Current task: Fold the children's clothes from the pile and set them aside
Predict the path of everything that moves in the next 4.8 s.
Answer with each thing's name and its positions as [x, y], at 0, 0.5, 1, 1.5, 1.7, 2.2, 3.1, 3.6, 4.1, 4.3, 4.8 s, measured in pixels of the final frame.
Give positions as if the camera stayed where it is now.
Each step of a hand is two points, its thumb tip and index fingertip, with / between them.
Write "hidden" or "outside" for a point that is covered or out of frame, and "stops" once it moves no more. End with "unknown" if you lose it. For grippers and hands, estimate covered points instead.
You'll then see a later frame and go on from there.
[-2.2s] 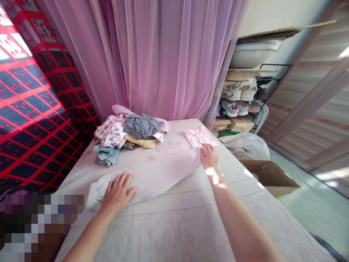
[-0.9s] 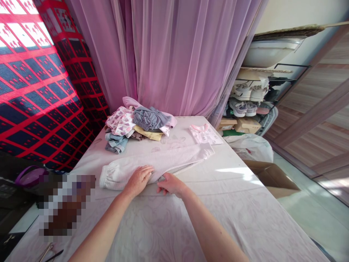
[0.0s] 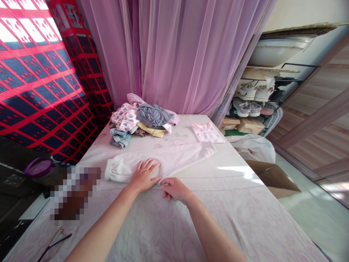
left hand: [160, 177]/[160, 165] [162, 180]/[160, 165] [160, 177]/[163, 167] [167, 184]/[171, 175] [159, 178]/[162, 173] [112, 162]/[112, 158] [118, 158]/[115, 163] [117, 163]/[112, 164] [118, 157]/[114, 159] [118, 155]/[114, 158] [118, 158]/[116, 159]
right hand: [163, 189]/[158, 189] [169, 177]/[166, 177] [179, 174]/[175, 174] [178, 170]/[174, 170] [173, 174]/[170, 175] stops

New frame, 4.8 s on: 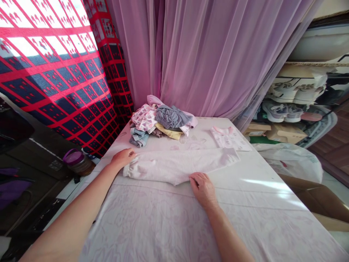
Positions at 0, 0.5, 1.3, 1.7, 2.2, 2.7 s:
left hand: [136, 155]/[134, 156] [133, 156]/[132, 157] [156, 164]/[155, 157] [159, 161]/[156, 154] [172, 169]/[170, 157] [172, 169]/[172, 159]
right hand: [192, 177]/[188, 178] [192, 177]/[188, 178] [192, 177]/[188, 178] [191, 177]/[188, 178] [201, 171]/[198, 169] [233, 156]/[238, 157]

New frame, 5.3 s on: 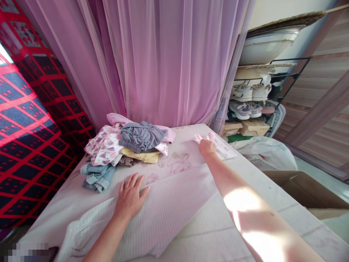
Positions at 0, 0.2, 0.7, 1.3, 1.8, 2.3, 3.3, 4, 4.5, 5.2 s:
white ribbed children's pants: [155, 212] [155, 212] [155, 212] [155, 212] [155, 212] [155, 212] [157, 205] stops
folded pink patterned top: [215, 147] [217, 144] [206, 144] [204, 143] [206, 144] stops
left hand: [146, 187]/[143, 177] [147, 187]/[144, 176] [147, 187]/[144, 176] [146, 187]/[144, 176] [146, 187]/[143, 176] [147, 187]/[144, 176] [139, 219]/[139, 201] [141, 220]/[139, 201] [143, 218]/[142, 200] [159, 242]/[160, 224]
right hand: [199, 143]/[200, 143] [206, 137]/[207, 138] [194, 142]/[195, 143] [211, 141]/[214, 140] [198, 143]/[198, 138] [193, 145]/[191, 141] [217, 164]/[217, 157] [212, 160]/[212, 155] [198, 182]/[196, 174] [192, 224]/[184, 212]

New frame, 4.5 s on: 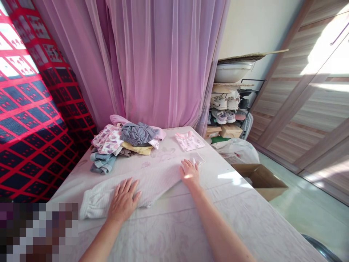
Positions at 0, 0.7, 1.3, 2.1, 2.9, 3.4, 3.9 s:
left hand: [138, 192]/[138, 181] [149, 204]/[150, 193] [151, 201]/[151, 204] [152, 203]/[155, 195] [144, 208]/[148, 198] [119, 209]/[119, 198] [118, 210]/[123, 202]
right hand: [180, 167]/[180, 163] [173, 193]/[168, 187] [186, 176]/[185, 170] [188, 172]/[190, 164] [170, 199]/[164, 193] [155, 206]/[152, 198] [187, 174]/[188, 170]

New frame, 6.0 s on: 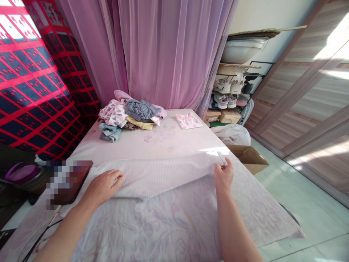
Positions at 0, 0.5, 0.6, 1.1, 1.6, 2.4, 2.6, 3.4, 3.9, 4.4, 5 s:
white ribbed children's pants: [154, 175] [158, 177] [157, 177] [156, 178] [157, 177] [158, 180] [158, 179] [159, 177] stops
dark red smartphone: [71, 182] [71, 182] [71, 182] [71, 182] [71, 182] [71, 182] [71, 182] [71, 182] [71, 182] [65, 188] [58, 195]
left hand: [123, 178]/[124, 179] [142, 177]/[142, 166] [141, 177]/[142, 166] [142, 177]/[141, 165] [149, 179]/[147, 166] [130, 176]/[129, 165] [132, 176]/[130, 164] [101, 169]/[102, 164] [100, 173]/[98, 170] [92, 163]/[93, 160] [84, 174]/[85, 171]
right hand: [215, 165]/[222, 158] [212, 163]/[215, 162] [212, 163]/[215, 162] [218, 161]/[217, 161] [203, 161]/[200, 155] [198, 166]/[198, 159] [196, 166]/[196, 158] [188, 169]/[187, 161] stops

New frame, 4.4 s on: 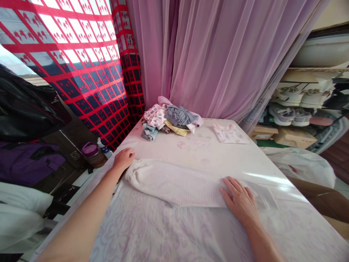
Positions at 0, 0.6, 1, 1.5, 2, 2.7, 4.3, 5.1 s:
dark red smartphone: [114, 169] [109, 173] [104, 175] stops
left hand: [134, 154]/[134, 152] [126, 161]/[127, 159] [124, 162]/[125, 161] [142, 163]/[139, 161] [141, 158]/[138, 161] [139, 160]/[137, 160] [155, 198]/[157, 193] [134, 177]/[142, 172]
right hand: [224, 190]/[222, 180] [224, 190]/[223, 181] [224, 190]/[223, 181] [224, 190]/[223, 181] [224, 189]/[223, 181] [229, 187]/[224, 179] [268, 194]/[265, 188] [268, 194]/[269, 189]

